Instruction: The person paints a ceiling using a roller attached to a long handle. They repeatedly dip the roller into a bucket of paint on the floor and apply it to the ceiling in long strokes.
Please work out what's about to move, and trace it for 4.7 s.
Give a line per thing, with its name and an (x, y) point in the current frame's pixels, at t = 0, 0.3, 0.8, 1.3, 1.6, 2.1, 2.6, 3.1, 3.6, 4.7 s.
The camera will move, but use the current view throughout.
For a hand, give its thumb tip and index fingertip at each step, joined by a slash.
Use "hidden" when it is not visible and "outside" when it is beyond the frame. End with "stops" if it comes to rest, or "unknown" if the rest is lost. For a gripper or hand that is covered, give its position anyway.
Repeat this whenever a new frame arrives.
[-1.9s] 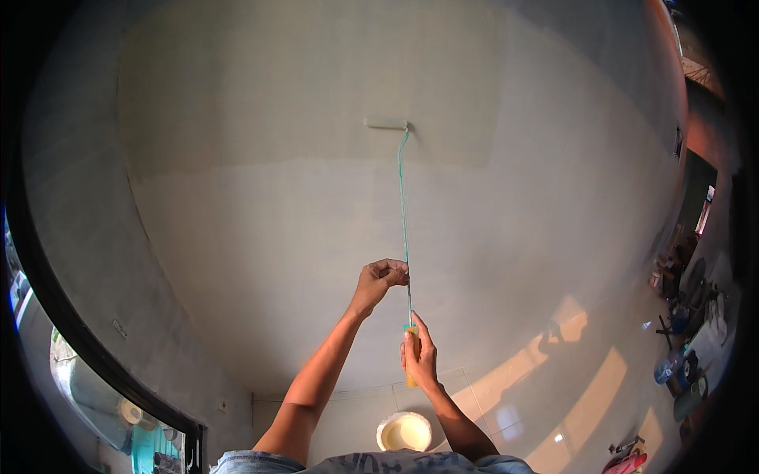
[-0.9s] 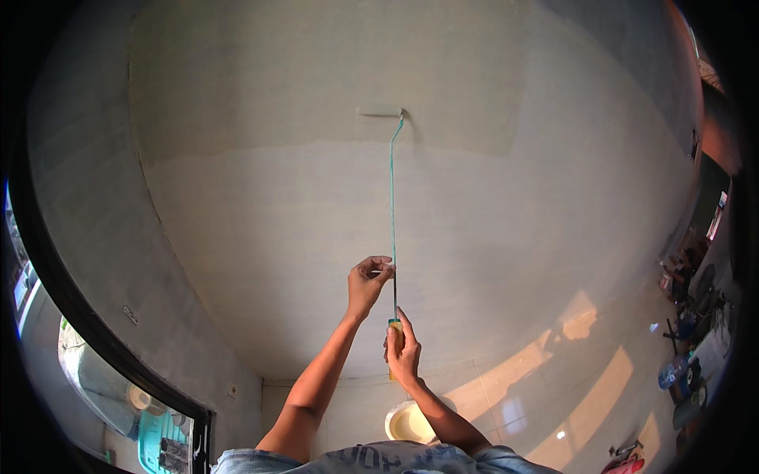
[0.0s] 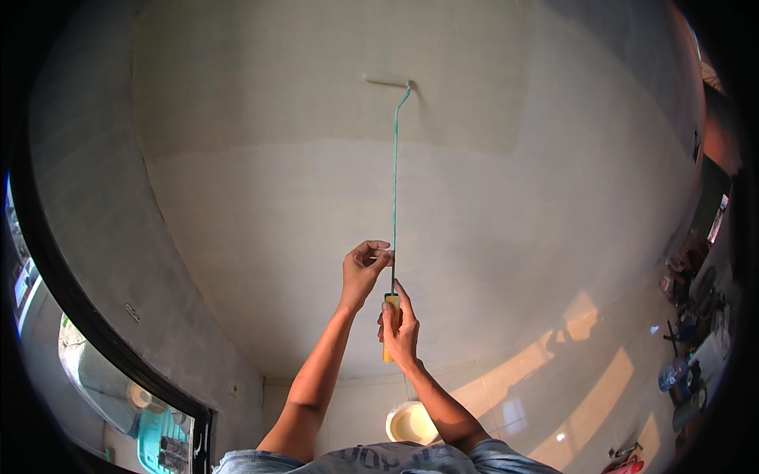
long-handled paint roller with teal shaft and yellow grip: (395, 213) (389, 253) (395, 197) (385, 219) (384, 200) (380, 209) (372, 252) (374, 239) (371, 188) (375, 126)
left hand: (388, 253)/(387, 246) (388, 289)/(387, 288) (385, 250)/(385, 250) (378, 264)/(381, 265) (377, 253)/(379, 251) (373, 265)/(374, 261) (368, 282)/(369, 279) (364, 290)/(365, 286) (357, 272)/(358, 268) (347, 277)/(350, 276)
right hand: (384, 306)/(393, 283) (382, 347)/(391, 327) (383, 290)/(393, 266) (380, 313)/(389, 289) (375, 292)/(386, 266) (372, 302)/(382, 277) (366, 344)/(374, 322) (366, 333)/(379, 310) (363, 275)/(383, 250) (363, 199)/(387, 178)

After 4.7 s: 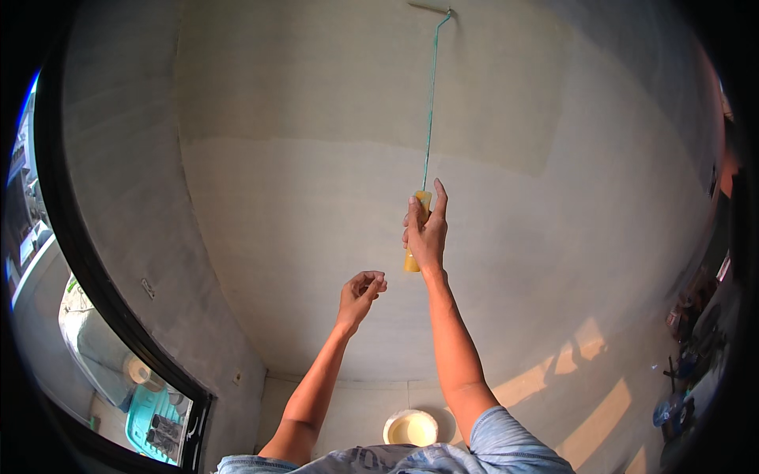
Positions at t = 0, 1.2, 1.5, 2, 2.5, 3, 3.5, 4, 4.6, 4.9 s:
long-handled paint roller with teal shaft and yellow grip: (429, 136) (416, 213) (399, 264) (418, 265) (453, 180) (477, 101) (517, 91) (500, 177) (469, 267) (469, 271)
left hand: (382, 276)/(384, 276) (380, 281)/(382, 281) (388, 289)/(388, 288) (399, 299)/(399, 297) (419, 283)/(415, 274) (416, 276)/(413, 271) (413, 282)/(411, 278) (430, 299)/(428, 295) (431, 320)/(429, 317) (428, 326)/(426, 323)
right hand: (411, 203)/(433, 186) (398, 296)/(417, 276) (383, 351)/(403, 333) (402, 348)/(419, 330) (435, 254)/(453, 239) (467, 151)/(482, 145) (508, 131)/(519, 128) (486, 245)/(500, 232) (455, 344)/(472, 327) (455, 349)/(472, 332)

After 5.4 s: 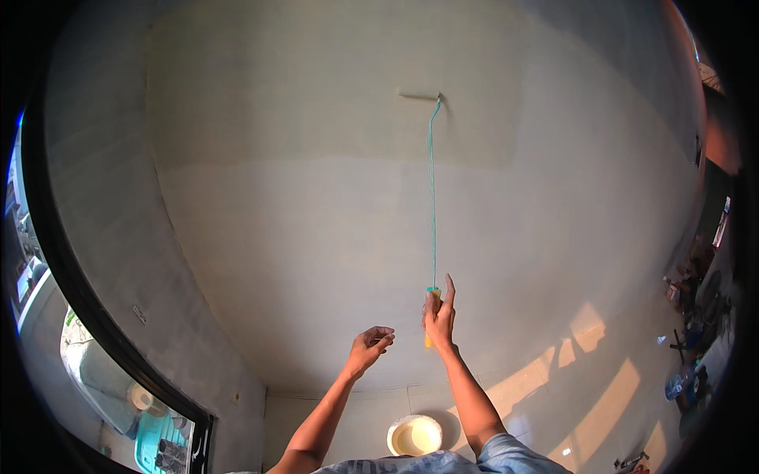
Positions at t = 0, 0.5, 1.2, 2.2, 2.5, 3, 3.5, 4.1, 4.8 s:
long-handled paint roller with teal shaft and yellow grip: (433, 216) (440, 101) (422, 236) (451, 429) (474, 453) (475, 462) outside (460, 467) (437, 459)
left hand: (391, 335)/(391, 332) (370, 403)/(370, 402) (349, 469)/(344, 472) outside outside outside outside outside outside
right hand: (428, 294)/(447, 275) (438, 151)/(457, 144) (413, 312)/(431, 294) outside/(493, 461) outside/(499, 473) outside outside outside outside/(453, 469)

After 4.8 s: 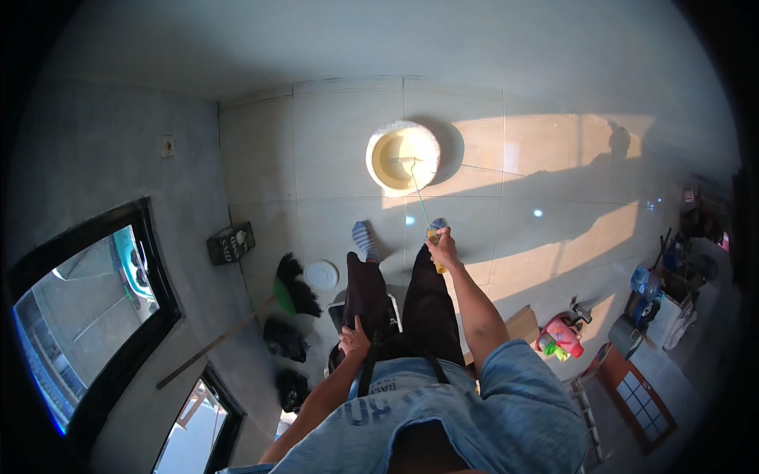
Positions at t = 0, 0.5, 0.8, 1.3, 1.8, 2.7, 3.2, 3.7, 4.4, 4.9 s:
long-handled paint roller with teal shaft and yellow grip: (423, 209) (422, 204) (418, 203) (428, 229) (435, 223) (437, 219) (448, 216) (441, 209) (443, 197) (455, 227)
left hand: (367, 334)/(355, 315) (366, 338)/(360, 324) (360, 338)/(356, 324) (357, 334)/(353, 321) (363, 331)/(354, 318) (366, 333)/(354, 320) (372, 342)/(356, 320) stops
right hand: (425, 239)/(439, 231) (421, 231)/(435, 222) (416, 231)/(427, 221) (433, 256)/(434, 244) (445, 248)/(443, 239) (444, 245)/(451, 231) (458, 264)/(462, 250) (445, 257)/(448, 248) (455, 248)/(455, 237) (462, 278)/(464, 268)

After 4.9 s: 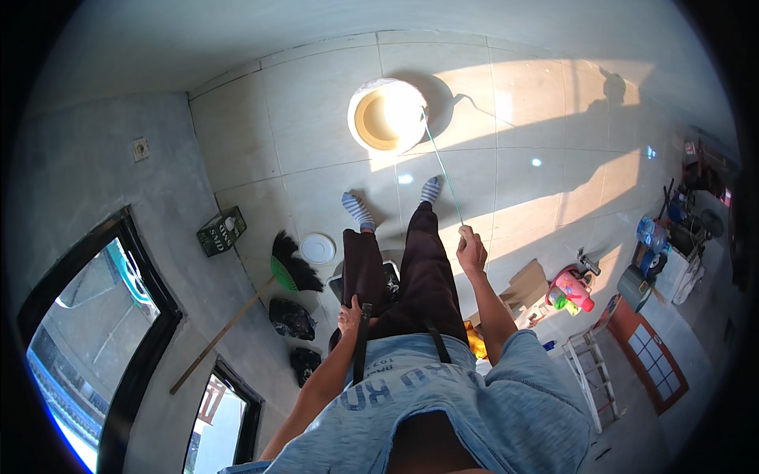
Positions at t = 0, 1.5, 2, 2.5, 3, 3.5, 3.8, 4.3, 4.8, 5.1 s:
long-handled paint roller with teal shaft and yellow grip: (448, 184) (406, 193) (427, 184) (415, 155) (443, 150) (454, 183) (438, 196) (439, 171) (413, 148) (416, 186)
left hand: (376, 320)/(352, 295) (371, 323)/(348, 295) (372, 323)/(350, 296) (371, 325)/(349, 296) (372, 325)/(348, 297) (370, 323)/(349, 295) (369, 323)/(347, 294) (364, 320)/(346, 292) (362, 319)/(343, 292) (361, 296)/(340, 278)
right hand: (462, 238)/(463, 227) (433, 240)/(431, 229) (469, 225)/(465, 219) (450, 201)/(448, 194) (470, 197)/(469, 189) (474, 238)/(475, 233) (445, 255)/(448, 248) (443, 227)/(444, 222) (420, 209)/(426, 200) (428, 247)/(443, 227)

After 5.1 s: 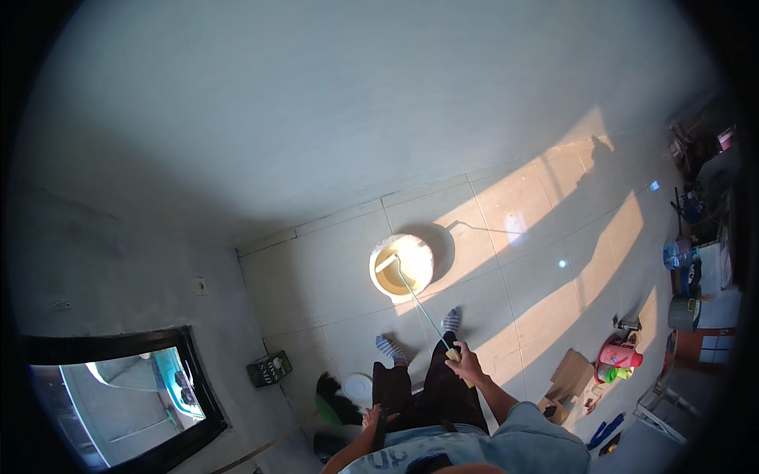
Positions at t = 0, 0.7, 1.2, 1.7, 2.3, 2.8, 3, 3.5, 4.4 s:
long-handled paint roller with teal shaft and yellow grip: (427, 315) (459, 260) (629, 28) hidden hidden hidden hidden hidden outside
left hand: (397, 415)/(377, 403) (373, 299)/(370, 296) (642, 222)/(631, 148) unknown
right hand: (446, 361)/(455, 342) (497, 372)/(504, 339) (611, 254)/(631, 205) unknown

